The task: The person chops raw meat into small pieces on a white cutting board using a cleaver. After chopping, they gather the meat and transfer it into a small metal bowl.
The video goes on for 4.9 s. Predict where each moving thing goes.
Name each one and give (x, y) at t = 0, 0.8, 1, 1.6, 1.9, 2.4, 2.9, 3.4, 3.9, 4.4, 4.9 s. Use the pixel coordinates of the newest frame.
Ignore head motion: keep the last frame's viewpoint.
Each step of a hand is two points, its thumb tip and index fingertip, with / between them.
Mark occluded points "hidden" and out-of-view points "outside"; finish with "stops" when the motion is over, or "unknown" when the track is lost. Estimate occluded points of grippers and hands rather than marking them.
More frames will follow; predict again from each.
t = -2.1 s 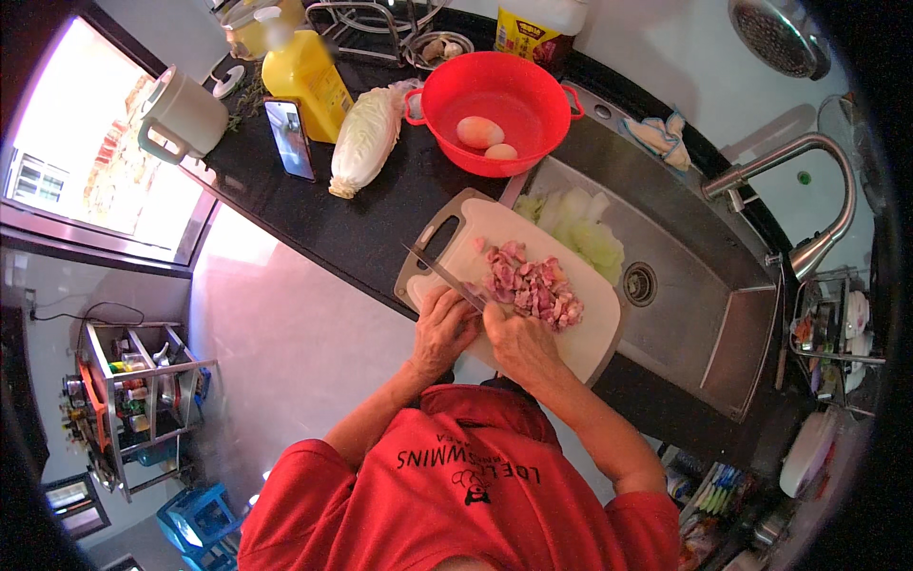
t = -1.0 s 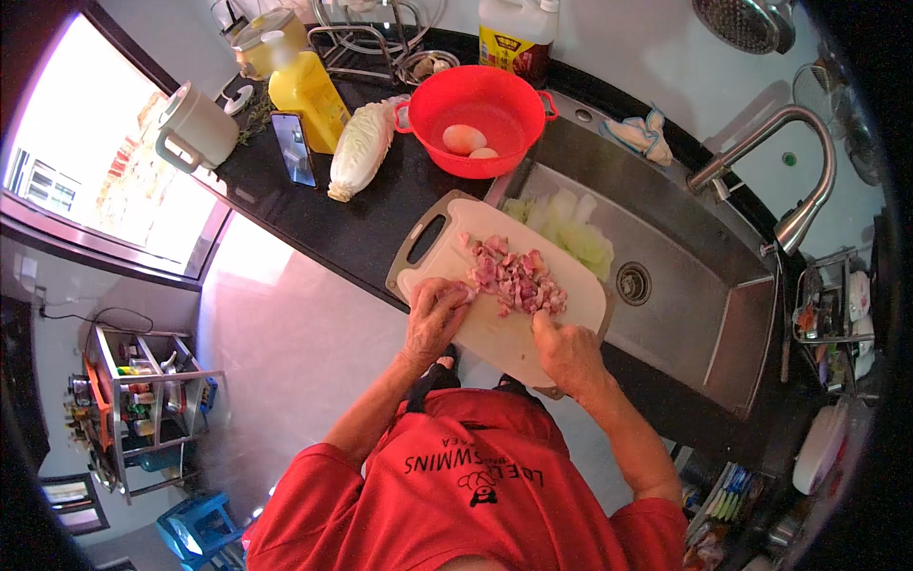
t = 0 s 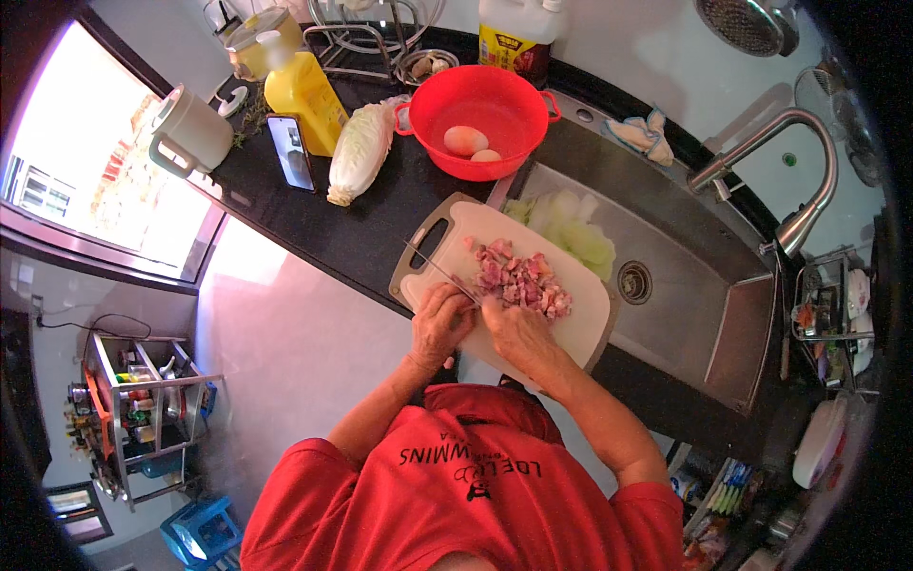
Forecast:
steel cleaver with dark handle: (448, 277) (497, 313) (493, 313) (436, 260) (474, 297) (496, 292) (479, 299) (440, 263) (457, 283) (491, 287) (481, 312)
left hand: (467, 310)/(467, 301) (466, 310)/(467, 299) (467, 311)/(467, 301) (468, 310)/(467, 299) (450, 296)/(449, 286) (466, 304)/(463, 292) (461, 310)/(463, 296) (465, 312)/(466, 297) (450, 301)/(447, 291) (461, 309)/(461, 301) (460, 312)/(461, 302)
right hand: (494, 320)/(498, 315) (533, 351)/(539, 347) (534, 353)/(537, 351) (482, 306)/(485, 301) (512, 337)/(517, 329) (532, 337)/(540, 332) (525, 339)/(530, 338) (489, 307)/(490, 301) (511, 326)/(511, 324) (523, 329)/(533, 325) (521, 354)/(531, 357)

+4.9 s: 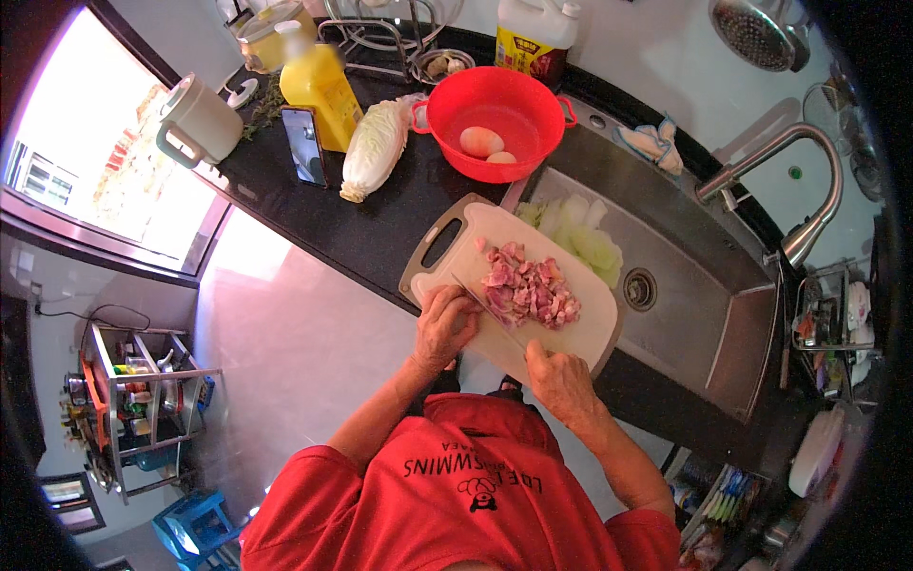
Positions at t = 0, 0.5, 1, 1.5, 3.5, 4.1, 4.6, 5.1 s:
steel cleaver with dark handle: (492, 314) (450, 275) (455, 273) (504, 304) (495, 310) (483, 314) (474, 307) (471, 305)
right hand: (530, 357)/(540, 360) (504, 324)/(506, 320) (503, 322)/(505, 318) (538, 351)/(549, 347) (537, 358)/(544, 354) (529, 358)/(532, 352) (509, 343)/(512, 336) (514, 347)/(517, 339)

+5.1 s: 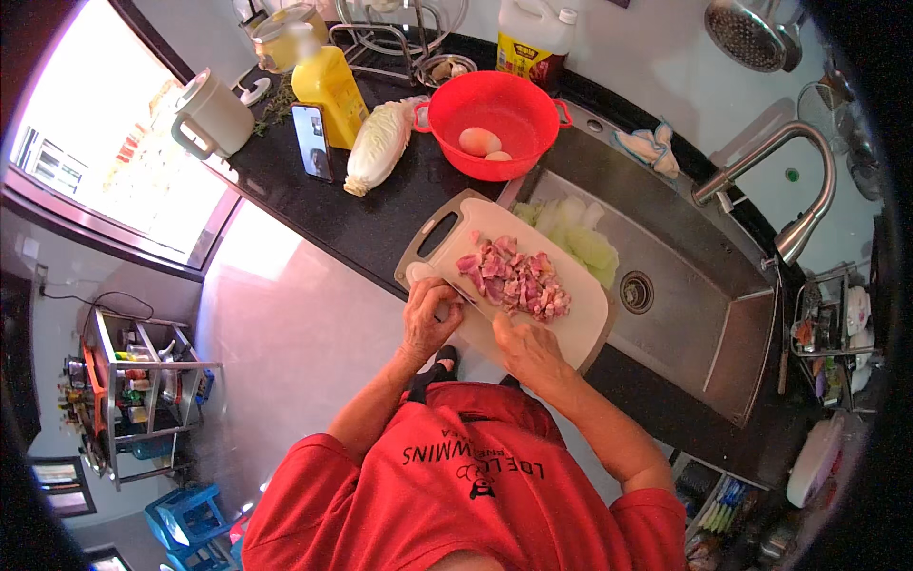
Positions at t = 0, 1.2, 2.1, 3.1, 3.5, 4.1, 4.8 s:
steel cleaver with dark handle: (465, 297) (479, 315) (451, 289) (458, 297) (451, 291) (484, 305) (478, 308)
right hand: (506, 339)/(509, 332) (518, 363)/(522, 360) (486, 331)/(489, 323) (502, 344)/(506, 336) (498, 337)/(503, 329) (524, 352)/(531, 346) (520, 354)/(525, 349)

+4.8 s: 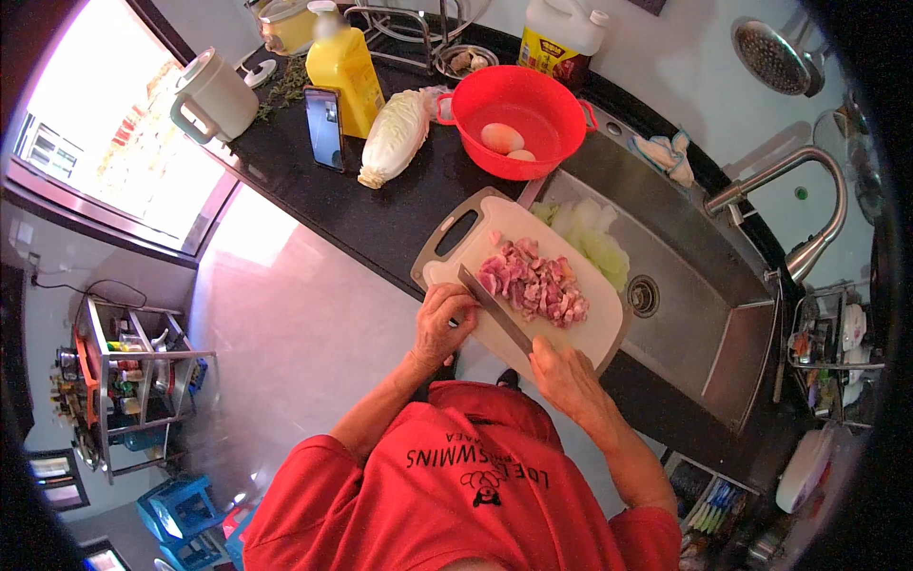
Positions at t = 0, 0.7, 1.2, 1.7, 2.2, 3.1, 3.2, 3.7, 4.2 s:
steel cleaver with dark handle: (496, 310) (481, 300) (474, 293) (510, 314) (526, 286) (578, 268) (598, 280) (621, 322) (619, 329)
left hand: (470, 309)/(474, 301) (470, 309)/(472, 301) (472, 309)/(472, 301) (460, 293)/(453, 286) (464, 295)/(460, 288) (466, 299)/(457, 271) (473, 298)/(465, 273) (512, 296)/(519, 270) (497, 303)/(499, 249)
right hand: (538, 358)/(543, 354) (520, 344)/(524, 337) (510, 336)/(513, 333) (536, 354)/(544, 349) (536, 331)/(537, 335) (579, 318)/(575, 320) (594, 330)/(590, 332) (613, 371)/(605, 375) (610, 379)/(606, 382)

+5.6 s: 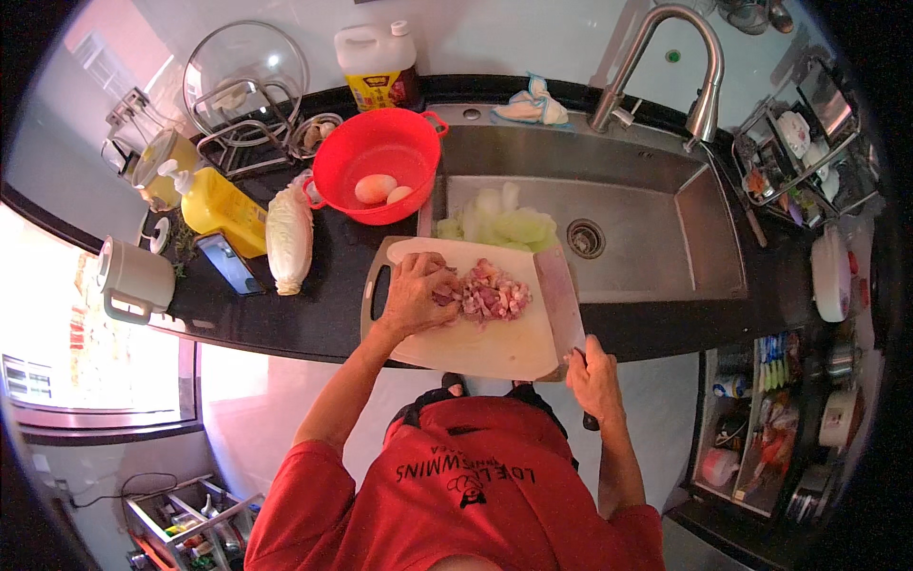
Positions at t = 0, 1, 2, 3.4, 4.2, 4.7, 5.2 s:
steel cleaver with dark handle: (561, 301) (560, 304) (515, 308) (558, 309) (571, 289) (563, 291) (554, 295)
left hand: (448, 302)/(451, 281) (462, 270)/(474, 260) (481, 292)/(472, 273) (495, 328)/(487, 304) (491, 324)/(480, 308) (494, 321)/(487, 312) (499, 323)/(494, 316)
right hand: (570, 353)/(581, 357) (562, 356)/(572, 363) (533, 359)/(544, 353) (582, 360)/(591, 366) (600, 332)/(611, 334) (595, 331)/(605, 332) (589, 333)/(599, 332)

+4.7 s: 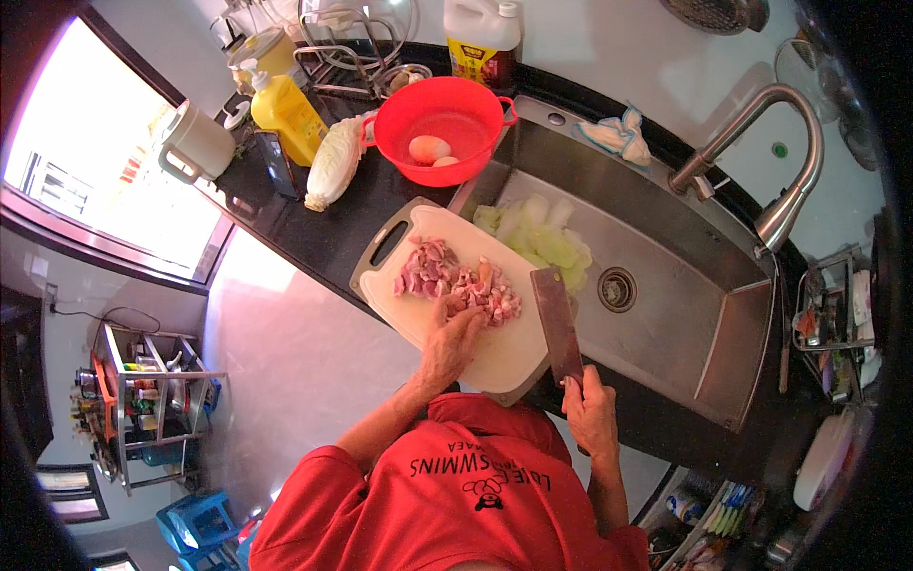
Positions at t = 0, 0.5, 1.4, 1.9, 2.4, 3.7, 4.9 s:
steel cleaver with dark handle: (556, 325) (546, 324) (546, 330) (520, 332) (490, 338) (495, 350) (500, 351)
pile of chopped raw meat: (458, 281) (462, 280) (475, 289) (466, 284) stops
left hand: (478, 319)/(476, 307) (485, 324)/(483, 314) (455, 281)/(450, 273) (450, 283)/(449, 273) (444, 324)/(448, 312) (442, 316)/(441, 307) (461, 336)/(459, 322)
right hand: (566, 380)/(576, 386) (559, 378)/(570, 384) (547, 388)/(554, 396) (524, 389)/(536, 392) (508, 395)/(519, 398) (505, 406)/(517, 409) (517, 405)/(528, 406)

